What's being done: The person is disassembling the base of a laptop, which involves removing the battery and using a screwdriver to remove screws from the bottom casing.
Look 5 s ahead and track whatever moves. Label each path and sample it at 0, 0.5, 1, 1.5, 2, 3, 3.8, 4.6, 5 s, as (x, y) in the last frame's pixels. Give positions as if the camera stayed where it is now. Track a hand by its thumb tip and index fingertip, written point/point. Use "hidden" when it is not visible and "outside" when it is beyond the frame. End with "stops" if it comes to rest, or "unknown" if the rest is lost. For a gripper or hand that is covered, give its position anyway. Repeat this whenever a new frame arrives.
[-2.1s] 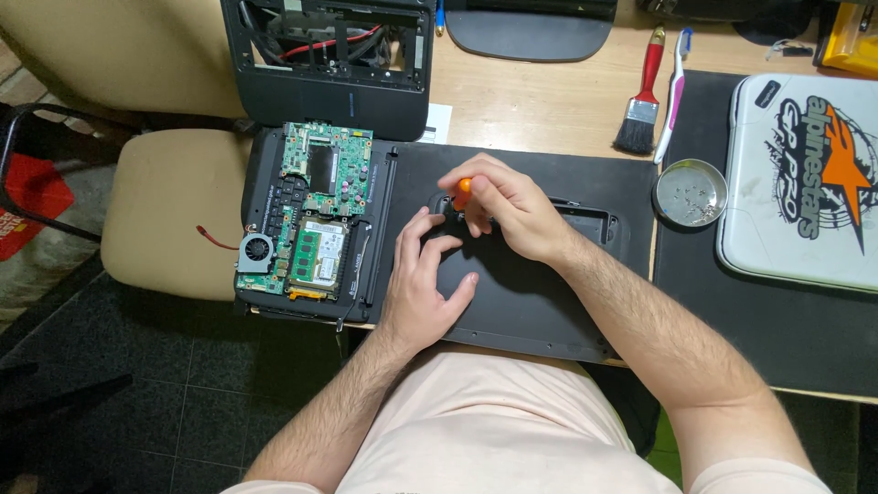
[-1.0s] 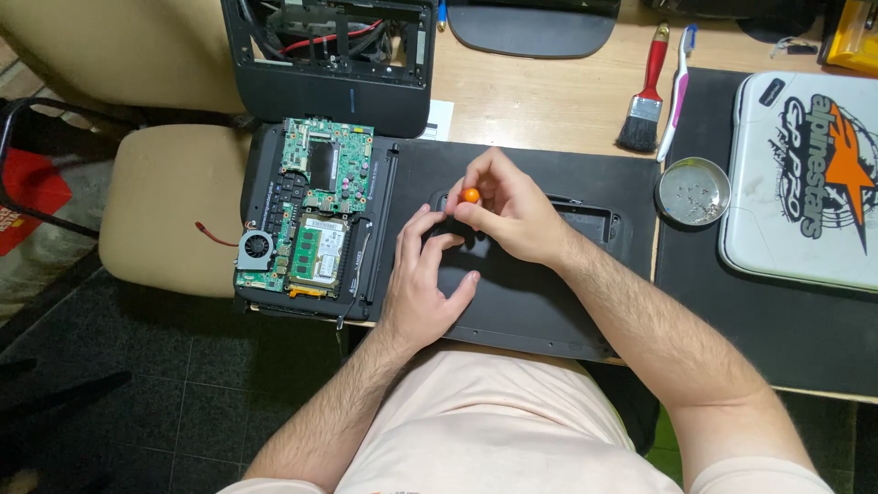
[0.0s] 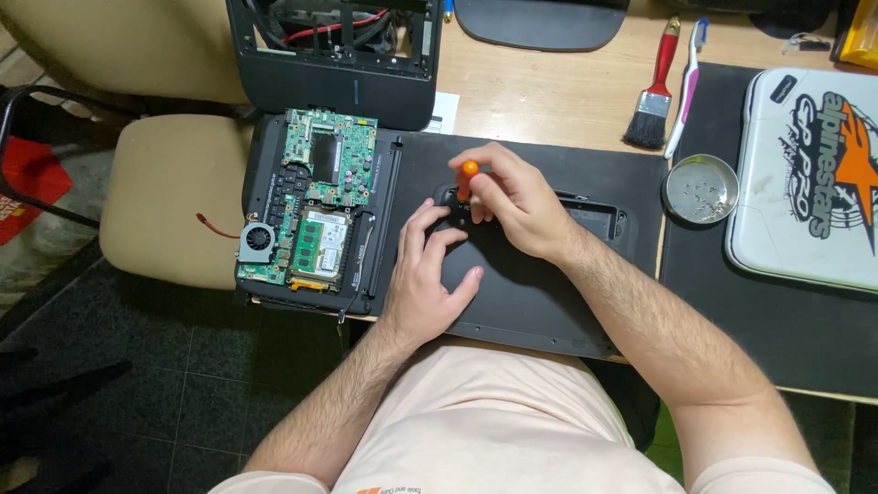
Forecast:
orange and red screwdriver: (466, 178) (476, 172) (558, 186) (766, 194) (773, 192) (555, 192) (546, 196) (563, 198) (565, 201)
right hand: (478, 172)/(457, 167) (474, 181)/(462, 155) (554, 184)/(563, 168) (735, 180)/(728, 183) (749, 179)/(748, 183) (542, 189)/(562, 174) (541, 196)/(554, 189) (566, 199)/(577, 185) (566, 204)/(577, 191)

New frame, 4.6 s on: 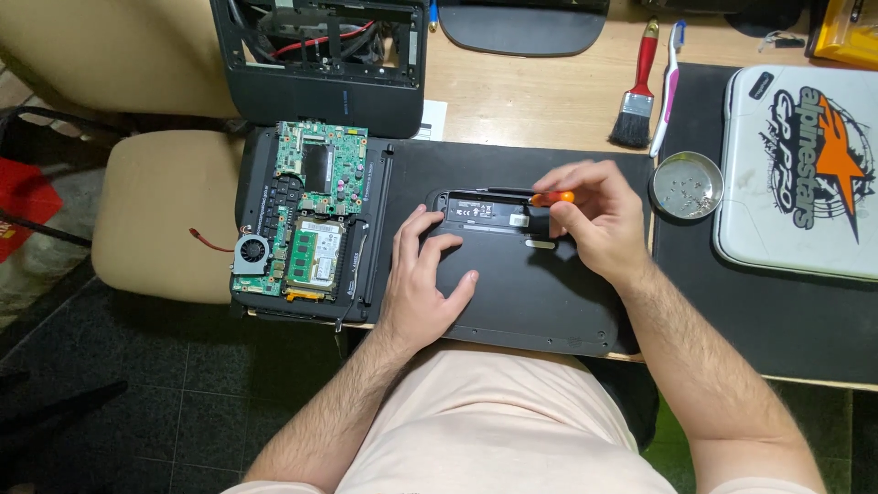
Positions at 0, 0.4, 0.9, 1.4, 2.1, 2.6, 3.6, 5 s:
orange and red screwdriver: (551, 199) (554, 202) (551, 196) (552, 198) (550, 195) (550, 196) (548, 195) (768, 168)
right hand: (554, 200)/(564, 185) (555, 204)/(564, 191) (570, 188)/(544, 187) (575, 191)/(550, 171) (571, 190)/(543, 187) (574, 191)/(546, 174) (577, 183)/(544, 171) (747, 162)/(757, 163)

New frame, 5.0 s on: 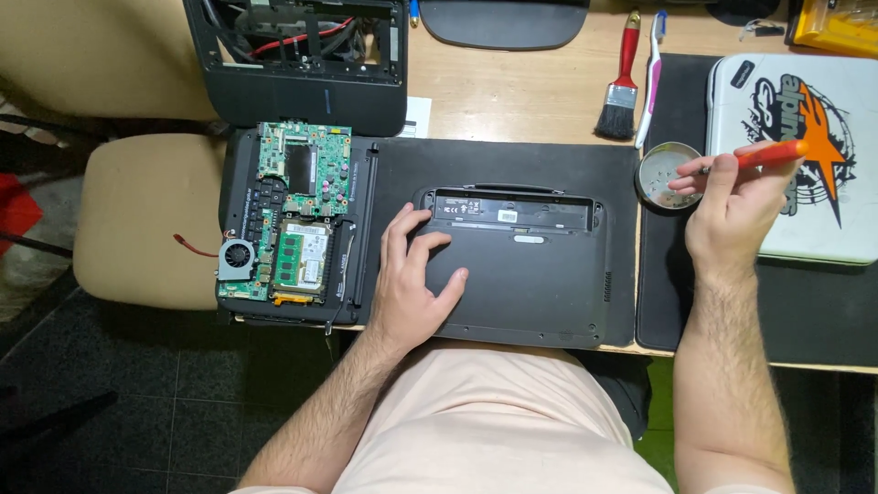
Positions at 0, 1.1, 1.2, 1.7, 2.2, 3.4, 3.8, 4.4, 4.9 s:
orange and red screwdriver: (752, 158) (601, 196) (600, 196) (594, 192) (584, 190) (592, 187) (586, 197) (587, 200) (581, 188)
right hand: (731, 153)/(741, 153) (570, 195)/(605, 179) (570, 197)/(605, 177) (568, 190)/(596, 164) (579, 190)/(567, 165) (621, 179)/(592, 172) (605, 187)/(586, 188) (577, 211)/(595, 180) (579, 194)/(576, 174)

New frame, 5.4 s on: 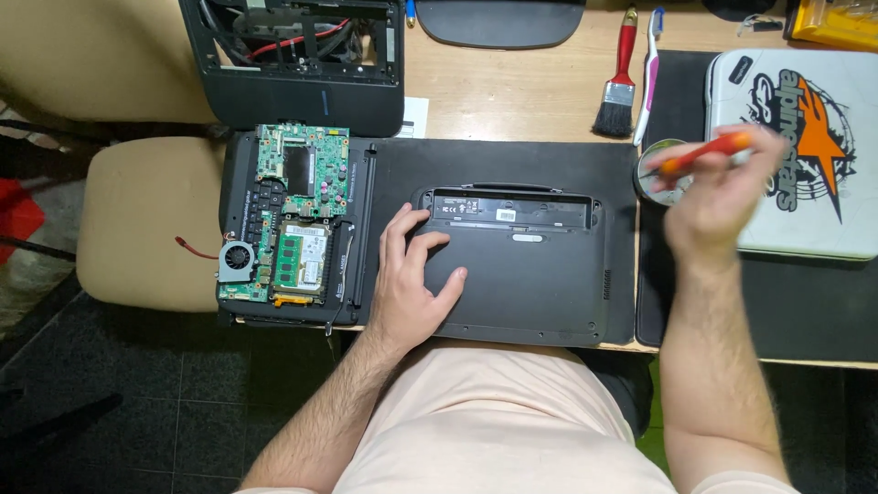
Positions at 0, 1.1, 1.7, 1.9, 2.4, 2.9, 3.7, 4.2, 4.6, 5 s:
orange and red screwdriver: (700, 154) (539, 187) (485, 188) (482, 192) (478, 197) (476, 195) (481, 199) (485, 189) stops
right hand: (724, 156)/(719, 137) (511, 195)/(511, 188) (474, 192)/(475, 172) (470, 195)/(472, 180) (473, 199)/(476, 188) (480, 196)/(454, 185) (492, 190)/(482, 191) (505, 175)/(484, 184) (493, 185)/(474, 179) (493, 181)/(475, 174)

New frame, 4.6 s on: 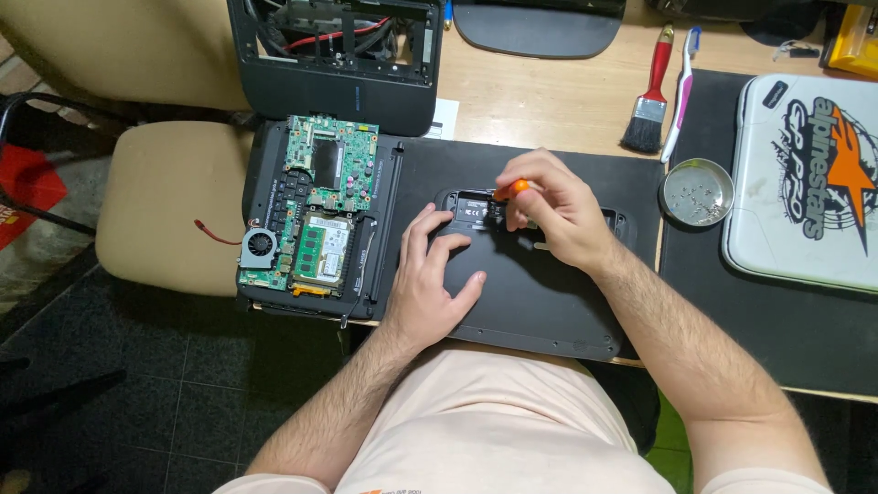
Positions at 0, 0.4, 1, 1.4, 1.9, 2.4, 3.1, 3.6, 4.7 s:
orange and red screwdriver: (509, 189) (513, 185) (518, 179) (620, 182) (800, 182) (732, 206) (765, 233) (749, 225) (706, 289)
left hand: (481, 274)/(468, 243) (481, 274)/(468, 243) (481, 274)/(468, 243) (481, 274)/(468, 244) (479, 273)/(469, 245) (491, 272)/(444, 211) (491, 294)/(441, 253) (495, 293)/(444, 244) (473, 292)/(456, 259)
right hand: (520, 188)/(501, 181) (520, 184)/(503, 176) (521, 182)/(509, 161) (640, 178)/(631, 157) (773, 176)/(774, 178) (723, 201)/(709, 179) (764, 237)/(743, 208) (740, 222)/(717, 201) (710, 293)/(685, 268)

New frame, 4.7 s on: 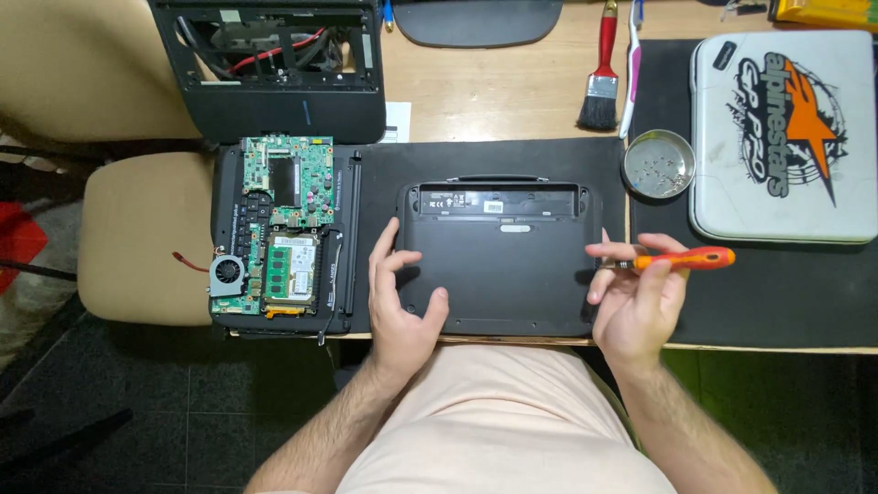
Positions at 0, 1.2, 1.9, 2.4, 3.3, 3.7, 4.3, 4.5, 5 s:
orange and red screwdriver: (672, 259) (622, 284) (614, 294) (623, 292) (620, 293) (621, 295) (614, 288) (623, 296) (609, 296)
black laptop with carry handle: (497, 258) (495, 216) stops
left hand: (442, 291)/(420, 260) (476, 297)/(455, 235) stops
right hand: (676, 263)/(650, 241) (602, 280)/(646, 269) (620, 307)/(624, 272) (634, 307)/(640, 286) (611, 310)/(627, 283) (618, 305)/(630, 289) (642, 284)/(606, 279) (615, 310)/(642, 283) (618, 304)/(609, 293)

